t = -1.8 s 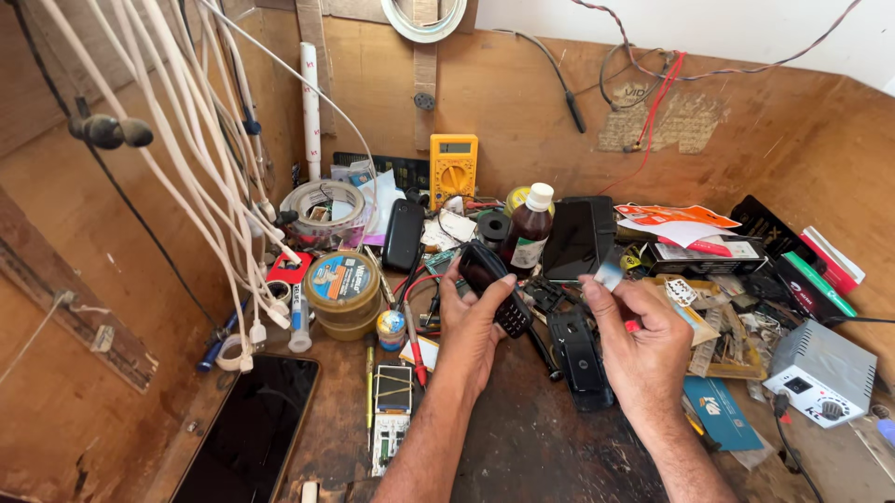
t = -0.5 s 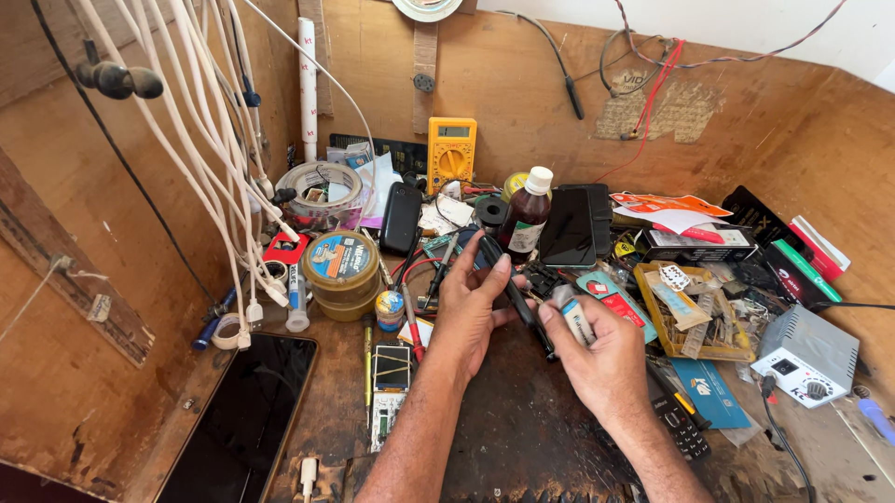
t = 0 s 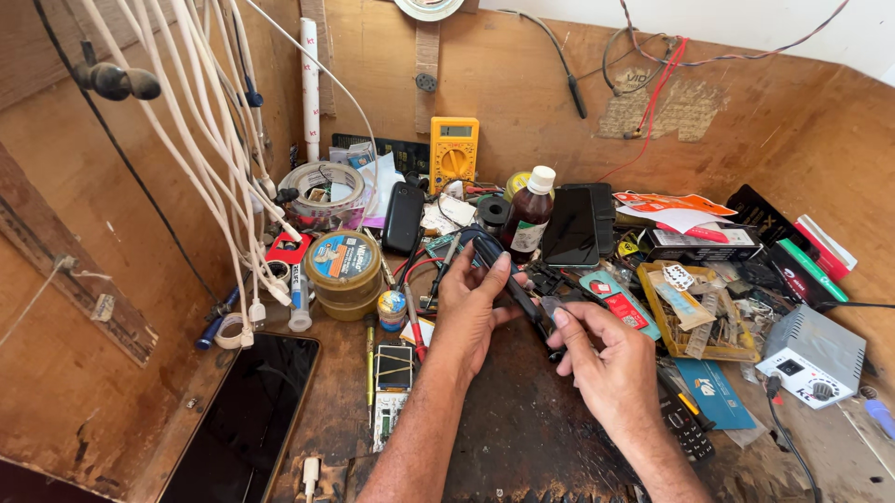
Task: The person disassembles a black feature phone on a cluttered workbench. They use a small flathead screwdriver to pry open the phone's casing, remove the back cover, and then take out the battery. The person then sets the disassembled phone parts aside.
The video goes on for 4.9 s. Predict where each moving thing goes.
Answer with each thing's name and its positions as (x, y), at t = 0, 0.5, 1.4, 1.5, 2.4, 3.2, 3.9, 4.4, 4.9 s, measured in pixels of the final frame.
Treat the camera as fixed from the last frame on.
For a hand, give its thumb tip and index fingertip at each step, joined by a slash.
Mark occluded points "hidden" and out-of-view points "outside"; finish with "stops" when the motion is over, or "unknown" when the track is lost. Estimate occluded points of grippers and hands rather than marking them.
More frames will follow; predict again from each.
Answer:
flat pry tool with white label: (557, 313) (554, 315) (546, 320) (547, 320) (545, 322) hidden hidden hidden (569, 331)
left hand: (504, 257)/(498, 242) (507, 259)/(495, 243) (514, 268)/(488, 240) (513, 269)/(489, 241) (510, 268)/(479, 237) (512, 268)/(489, 237) (512, 268)/(491, 241) (513, 268)/(479, 241) (482, 267)/(463, 247)
right hand: (559, 318)/(554, 311) (556, 322)/(555, 295) (549, 333)/(549, 305) (550, 333)/(549, 306) (550, 335)/(550, 306) (545, 331)/(544, 307) (543, 330)/(538, 301) (546, 328)/(540, 298) (567, 313)/(560, 303)

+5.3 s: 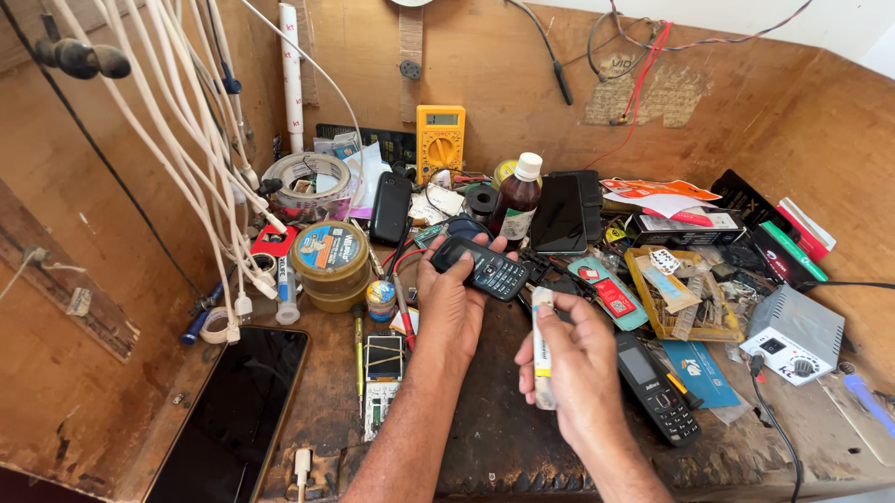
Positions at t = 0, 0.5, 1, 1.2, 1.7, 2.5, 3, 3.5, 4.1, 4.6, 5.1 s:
flat pry tool with white label: (543, 348) (522, 340) (520, 339) (518, 340) (522, 338) (558, 344) (545, 310) (526, 302) (521, 304) (517, 307) (512, 303)
left hand: (469, 254)/(446, 232) (466, 248)/(450, 228) (462, 246)/(446, 229) (461, 245)/(446, 227) (464, 249)/(439, 233) (464, 251)/(452, 229) (460, 237)/(448, 218) (472, 238)/(455, 222) (487, 244)/(456, 222) (488, 246)/(462, 221) (488, 250)/(462, 229)
right hand: (543, 308)/(534, 305) (526, 298)/(514, 297) (523, 297)/(511, 301) (520, 298)/(508, 304) (523, 296)/(509, 306) (541, 305)/(529, 318) (544, 307)/(543, 292) (525, 308)/(528, 285) (522, 311)/(523, 295) (518, 307)/(517, 295) (515, 305)/(514, 295)

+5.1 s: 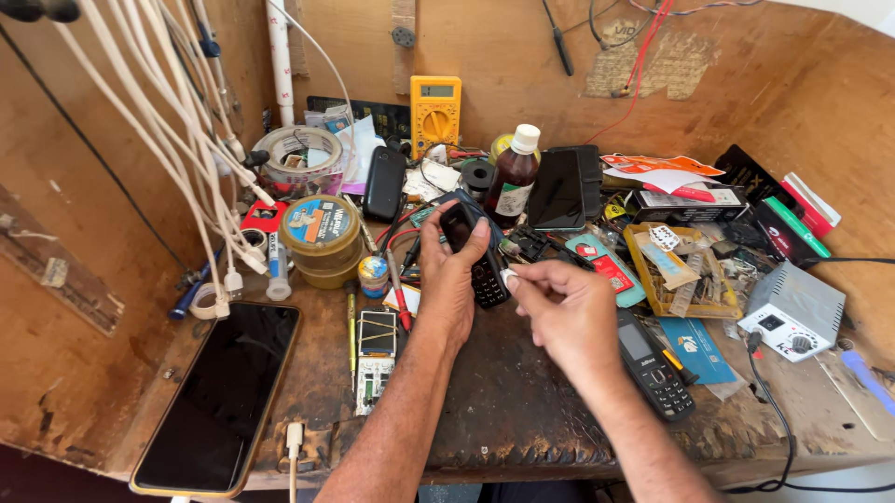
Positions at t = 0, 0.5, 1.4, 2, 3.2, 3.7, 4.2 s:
black keypad feature phone: (474, 254) (476, 254) (476, 253) (480, 257) (483, 247) (490, 238) (490, 240)
flat pry tool with white label: (509, 279) (511, 279) (549, 300) hidden hidden hidden hidden
left hand: (484, 226)/(458, 204) (486, 223)/(463, 201) (476, 219)/(462, 208) (447, 222)/(486, 223) (473, 213)/(479, 208) (497, 239)/(485, 198) (498, 243)/(488, 200)
right hand: (512, 281)/(511, 271) (510, 276)/(511, 266) (533, 272)/(532, 261) (540, 261)/(544, 247) (515, 281)/(504, 252) (520, 261)/(516, 227) (527, 259)/(528, 222)

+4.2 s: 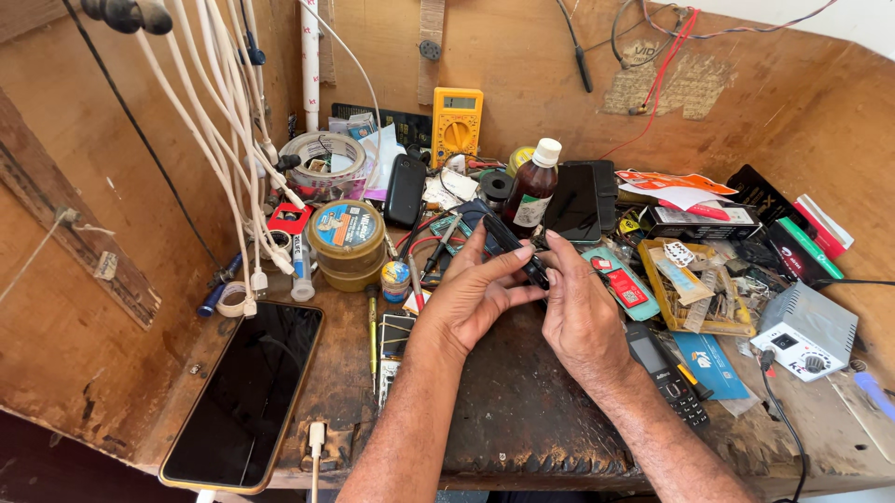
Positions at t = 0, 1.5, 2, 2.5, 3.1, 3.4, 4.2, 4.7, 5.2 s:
black keypad feature phone: (515, 251) (512, 264) (514, 268) (513, 253) (515, 250) (516, 250) (501, 231) (499, 231) (514, 236)
left hand: (523, 254)/(512, 212) (525, 280)/(497, 213) (524, 282)/(508, 218) (520, 260)/(507, 216) (515, 252)/(509, 211) (516, 254)/(509, 214) (509, 239)/(484, 196) (514, 244)/(480, 197) (519, 249)/(490, 196)
right hand: (550, 271)/(555, 235) (515, 257)/(499, 223) (506, 237)/(495, 223) (543, 233)/(538, 221) (543, 272)/(537, 248) (547, 264)/(541, 244) (569, 260)/(551, 266) (550, 263)/(532, 256) (557, 264)/(555, 247)

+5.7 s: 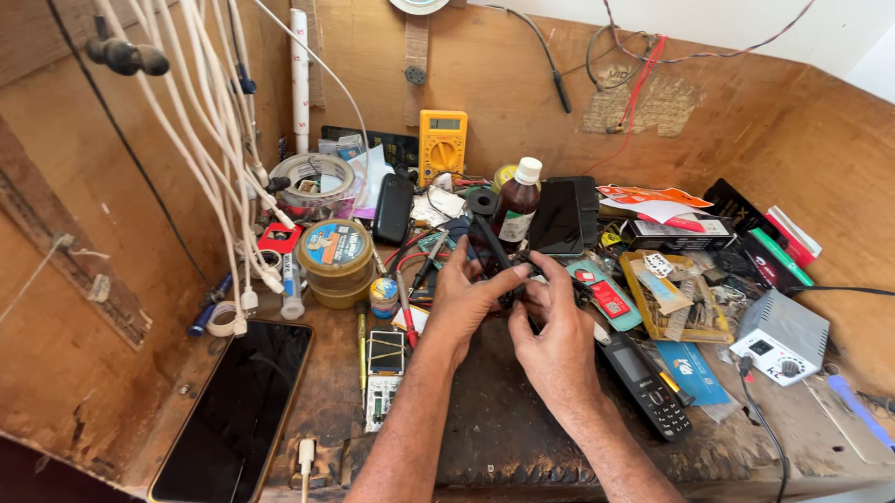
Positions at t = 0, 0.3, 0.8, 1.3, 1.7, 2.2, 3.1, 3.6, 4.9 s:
flat pry tool with white label: (597, 331) (597, 331) (597, 331) (555, 296) (561, 276) (520, 256) (524, 263) (512, 259) (507, 259)
left hand: (523, 271)/(476, 234) (518, 277)/(453, 227) (511, 285)/(461, 227) (514, 287)/(461, 227) (517, 286)/(465, 220) (519, 286)/(467, 215) (523, 279)/(466, 212) (521, 283)/(460, 225) (515, 287)/(461, 222)
right hand: (518, 306)/(538, 257) (517, 306)/(529, 260) (513, 310)/(512, 271) (548, 305)/(560, 290) (559, 281)/(565, 279) (520, 255)/(520, 244) (518, 261)/(519, 245) (517, 264)/(519, 255) (509, 263)/(508, 254)

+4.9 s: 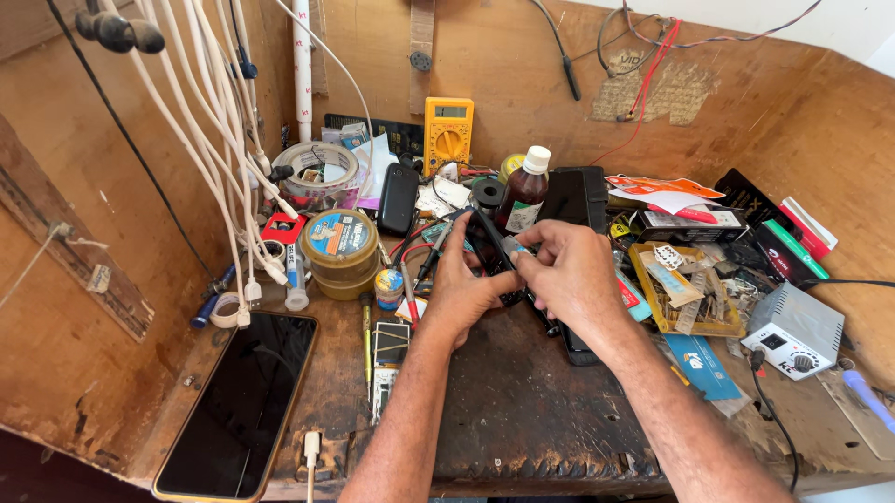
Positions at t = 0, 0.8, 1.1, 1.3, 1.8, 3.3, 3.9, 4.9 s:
flat pry tool with white label: (517, 253) (524, 253) (525, 252) (524, 251) (533, 267) (513, 232) (521, 247) (519, 239)
right hand: (518, 256)/(517, 246) (523, 259)/(520, 244) (522, 258)/(520, 247) (523, 255)/(520, 239) (516, 251)/(516, 254) (510, 238)/(509, 223) (509, 235)/(512, 231) (516, 245)/(516, 233)

